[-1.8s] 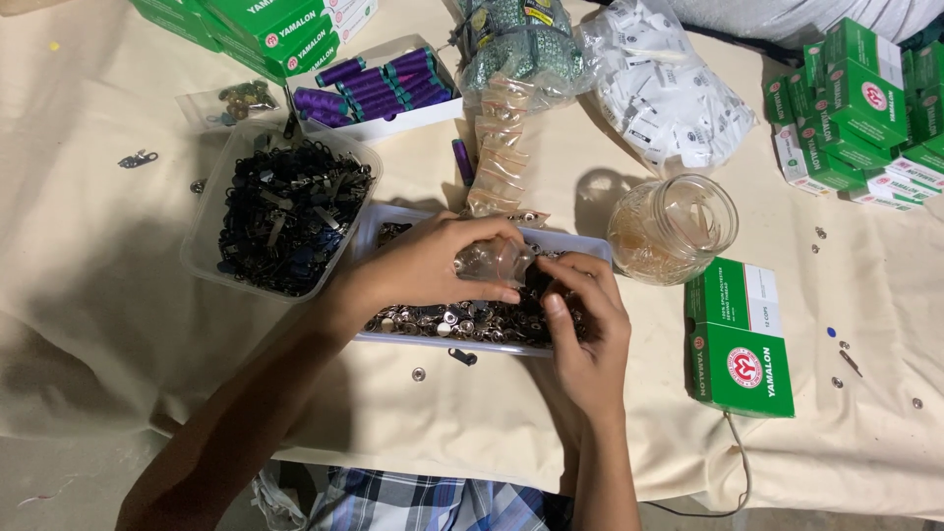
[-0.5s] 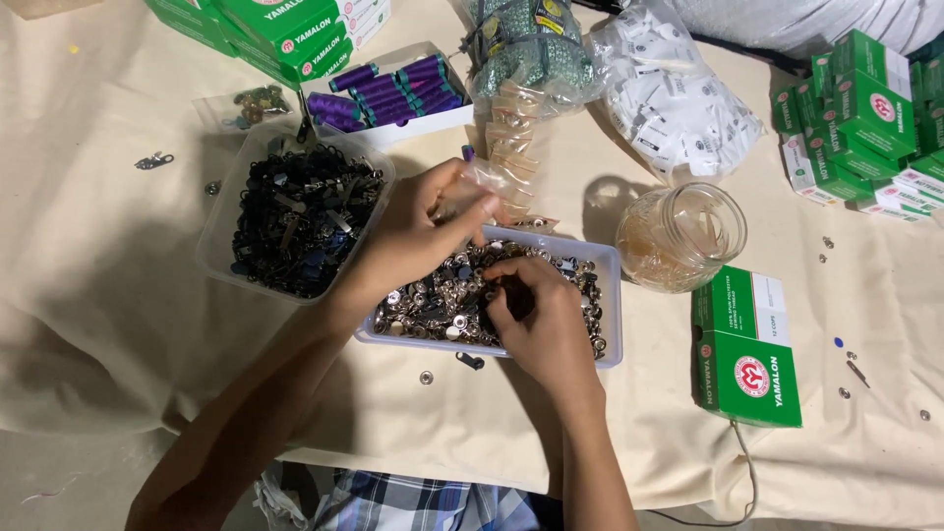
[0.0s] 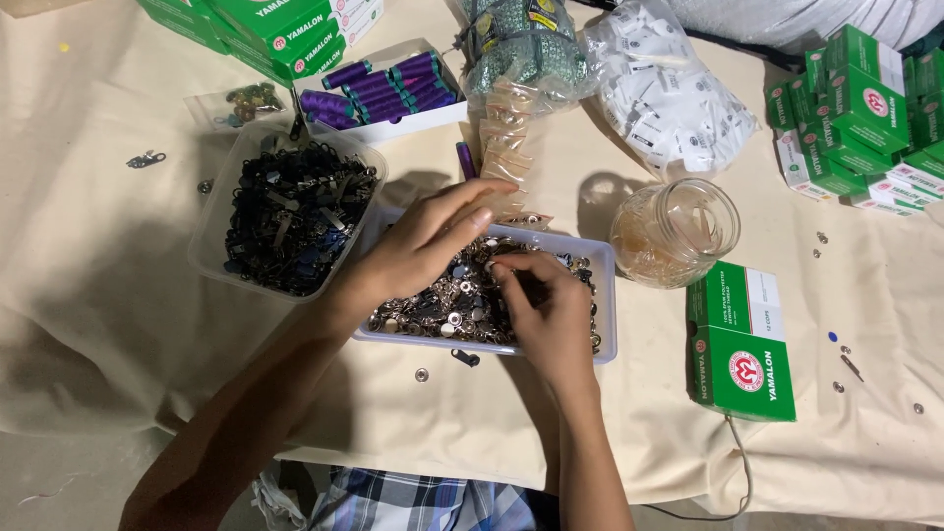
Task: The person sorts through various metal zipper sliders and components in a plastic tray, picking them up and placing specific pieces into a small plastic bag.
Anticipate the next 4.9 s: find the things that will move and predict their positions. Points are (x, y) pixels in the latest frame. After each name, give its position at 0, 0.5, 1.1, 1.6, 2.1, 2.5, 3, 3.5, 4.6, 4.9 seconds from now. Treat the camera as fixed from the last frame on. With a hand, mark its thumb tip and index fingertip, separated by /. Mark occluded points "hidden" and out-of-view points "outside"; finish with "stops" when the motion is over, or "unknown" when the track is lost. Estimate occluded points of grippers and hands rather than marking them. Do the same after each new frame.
small clear plastic bag: (475, 215) (492, 251) (482, 226) (485, 228) (487, 228) (486, 231) (483, 249) (481, 241) (480, 243) (485, 260)
small metal snap piece: (491, 265) (543, 255) hidden hidden hidden hidden hidden hidden hidden hidden
small metal snap piece: hidden hidden hidden hidden hidden (502, 268) (516, 263) (514, 260) (521, 257) (521, 266)
left hand: (487, 206)/(516, 185) (517, 293)/(526, 226) (511, 248)/(512, 196) (510, 251)/(511, 203) (513, 256)/(515, 208) (512, 255)/(516, 209) (516, 265)/(526, 235) (508, 260)/(517, 237) (509, 263)/(521, 228) (504, 285)/(521, 256)
right hand: (498, 269)/(490, 258) (550, 259)/(553, 253) (495, 283)/(497, 267) (492, 280)/(494, 267) (494, 279)/(492, 272) (505, 277)/(505, 270) (513, 271)/(517, 261) (521, 272)/(527, 259) stops

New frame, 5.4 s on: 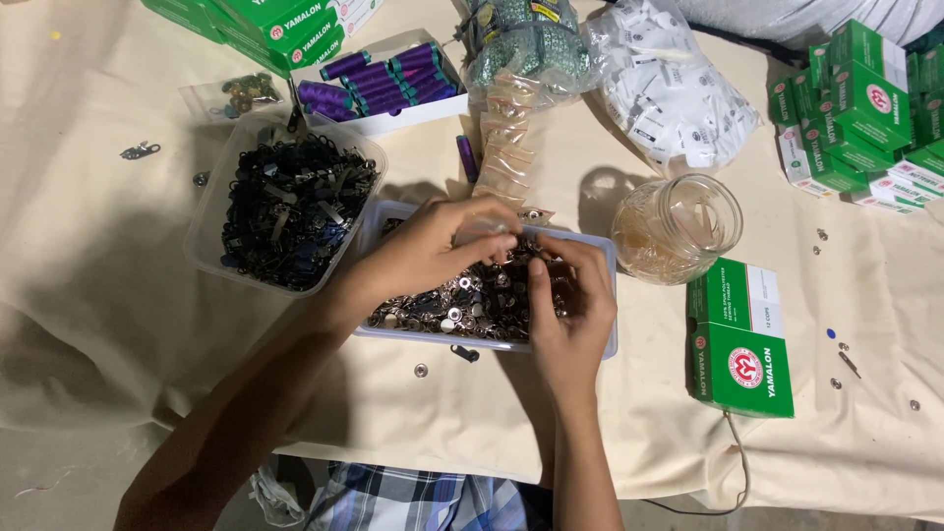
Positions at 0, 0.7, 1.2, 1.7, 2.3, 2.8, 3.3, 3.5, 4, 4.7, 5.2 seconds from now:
small clear plastic bag: (482, 232) (479, 231) (479, 226) (477, 215) (481, 217) (484, 219) (486, 226) (489, 234) (492, 256) (477, 184) (480, 191)
small metal snap piece: hidden hidden hidden hidden hidden hidden (506, 258) (525, 257) (528, 253) hidden hidden
left hand: (509, 242)/(526, 225) (504, 242)/(510, 221) (508, 234)/(516, 218) (500, 224)/(511, 210) (507, 226)/(521, 202) (513, 232)/(522, 197) (517, 244)/(530, 193) (522, 263)/(529, 203) (519, 299)/(531, 238) (470, 178)/(491, 166) (481, 191)/(502, 182)
right hand: (540, 260)/(539, 235) (530, 261)/(525, 251) (522, 264)/(523, 253) (511, 277)/(506, 263) (488, 284)/(487, 267) (485, 287)/(484, 275) (514, 268)/(519, 264) (524, 267)/(536, 259) (533, 262)/(548, 270) (464, 289)/(459, 266) (456, 295)/(453, 282)

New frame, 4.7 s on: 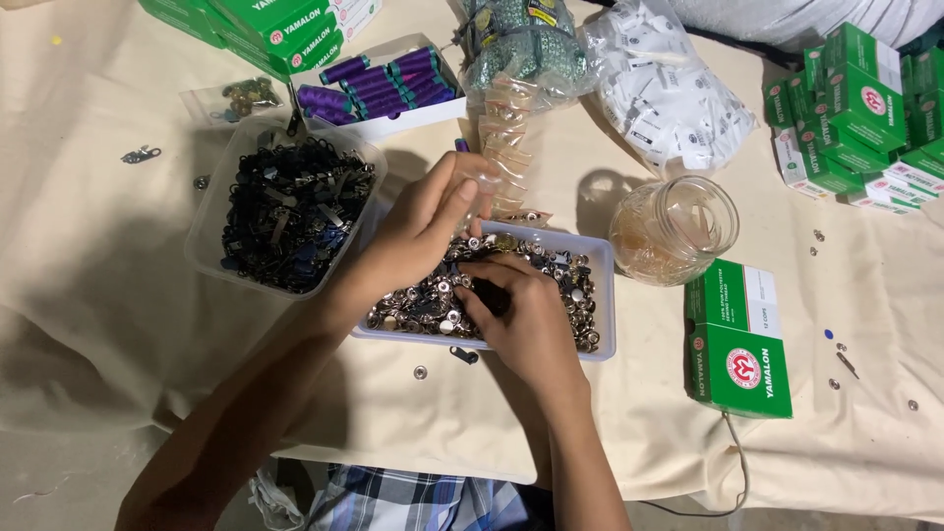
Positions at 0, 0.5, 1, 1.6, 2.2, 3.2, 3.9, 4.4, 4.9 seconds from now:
small clear plastic bag: (474, 186) (476, 192) (479, 197) (485, 199) (485, 226) (485, 246) (489, 246) (465, 187) (473, 192)
left hand: (466, 180)/(487, 169) (477, 193)/(498, 184) (481, 200)/(504, 187) (486, 206)/(505, 192) (516, 251)/(519, 185) (498, 277)/(517, 226) (502, 285)/(521, 226) (485, 202)/(488, 185) (473, 191)/(496, 184)
right hand: (461, 290)/(456, 267) (454, 296)/(451, 284) (467, 281)/(464, 278) (463, 298)/(447, 284) (541, 255)/(537, 242) (526, 260)/(524, 237) (526, 259)/(520, 248) (465, 288)/(469, 275) (482, 280)/(476, 274)

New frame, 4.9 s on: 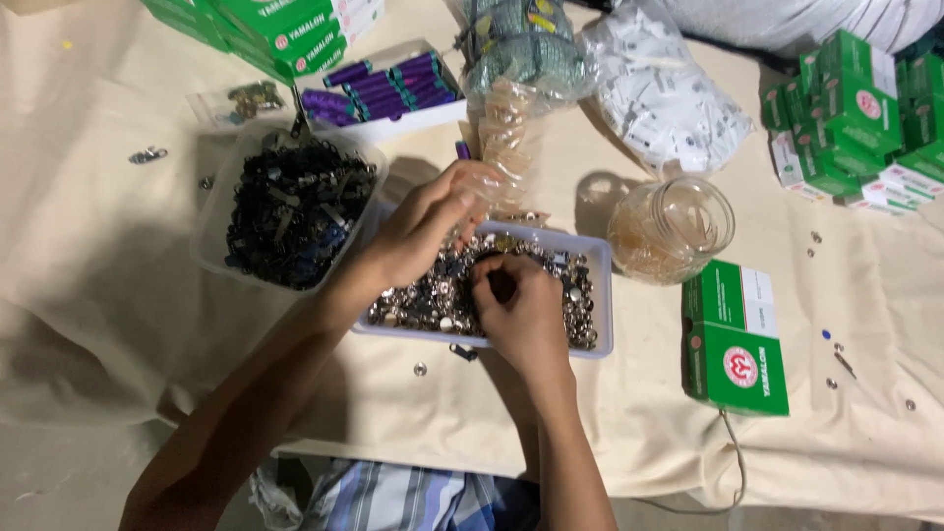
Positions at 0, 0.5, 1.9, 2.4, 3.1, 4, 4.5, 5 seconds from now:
small clear plastic bag: (472, 193) (471, 202) (532, 180) (527, 143) (530, 164) (505, 104) (499, 113) (500, 103)
left hand: (472, 192)/(495, 186) (495, 216)/(503, 177) (545, 198)/(545, 182) (536, 185)/(550, 150) (531, 193)/(554, 144) (517, 128)/(504, 109) (525, 128)/(512, 106) (523, 112)/(509, 107)
right hand: (481, 280)/(475, 274) (466, 286)/(466, 278) (472, 286)/(466, 275) (556, 217)/(568, 210) (579, 180)/(574, 148) (494, 258)/(481, 259) (470, 253)/(458, 242) (426, 248)/(447, 255)

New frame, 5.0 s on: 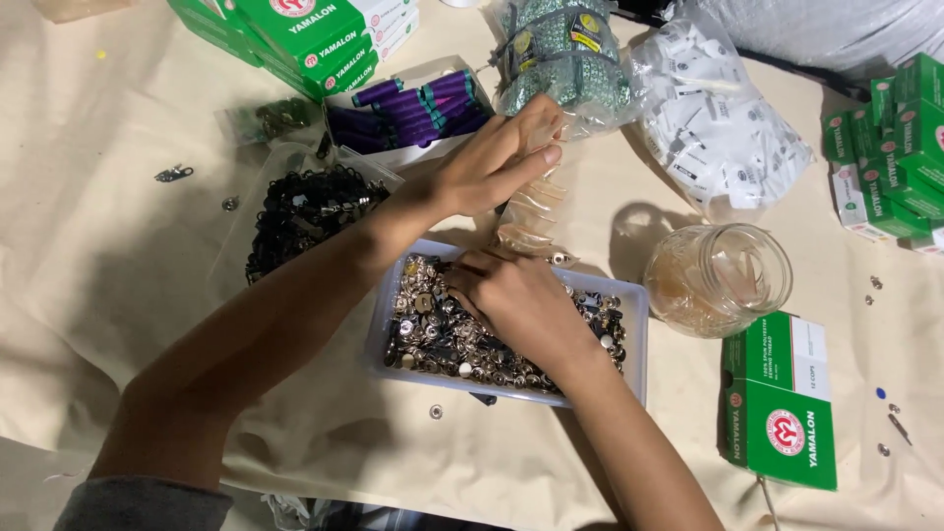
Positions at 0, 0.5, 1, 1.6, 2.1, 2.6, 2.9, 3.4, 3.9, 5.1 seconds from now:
small clear plastic bag: (537, 140) (541, 154) (539, 156) (549, 206) (545, 213) (550, 205) (559, 182) (559, 158) stops
small metal snap piece: hidden hidden (513, 244) (595, 215) (572, 218) hidden hidden hidden hidden hidden
left hand: (562, 153)/(546, 143) (565, 170)/(560, 144) (562, 182)/(562, 148) (556, 240)/(580, 184) (552, 246)/(577, 187) (548, 247)/(587, 177) (547, 214)/(574, 160) (570, 190)/(575, 146) (570, 186)/(569, 152) (569, 183)/(569, 156)
right hand: (448, 287)/(470, 294) (470, 287)/(463, 275) (523, 250)/(514, 242) (595, 223)/(608, 214) (577, 224)/(581, 217) (564, 233)/(566, 230) (596, 227)/(607, 222) (557, 306)/(547, 292) (530, 318)/(523, 305) (477, 326)/(474, 314)

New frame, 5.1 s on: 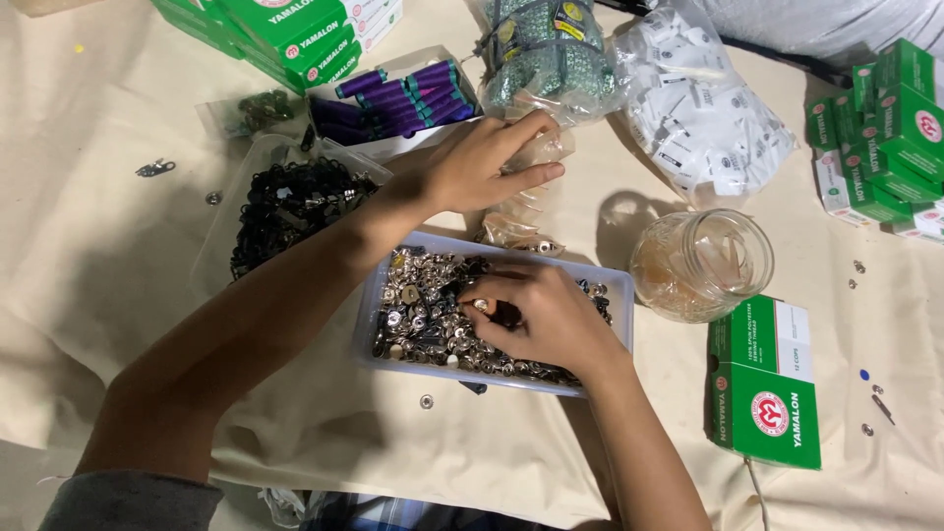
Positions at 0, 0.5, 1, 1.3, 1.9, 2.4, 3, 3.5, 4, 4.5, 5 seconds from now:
small clear plastic bag: (541, 148) (542, 145) (540, 135) (537, 126) (541, 135) (537, 132) (540, 138) (542, 146) (544, 148) (543, 151) (536, 147)
left hand: (554, 170)/(554, 143) (558, 173)/(550, 149) (561, 160)/(544, 152) (550, 142)/(536, 147) (558, 164)/(548, 151) (557, 161)/(537, 151) (557, 159)/(552, 142) (558, 169)/(545, 157) (561, 171)/(551, 143) (554, 173)/(551, 157) (547, 154)/(544, 148)
right hand: (464, 314)/(461, 302) (407, 351)/(393, 322) (433, 331)/(428, 326) (428, 327)/(425, 323) (400, 331)/(391, 317) (433, 318)/(425, 307) (420, 332)/(417, 333) (454, 345)/(436, 340) (440, 338)/(441, 338) (485, 323)/(478, 311) (503, 271)/(498, 292)

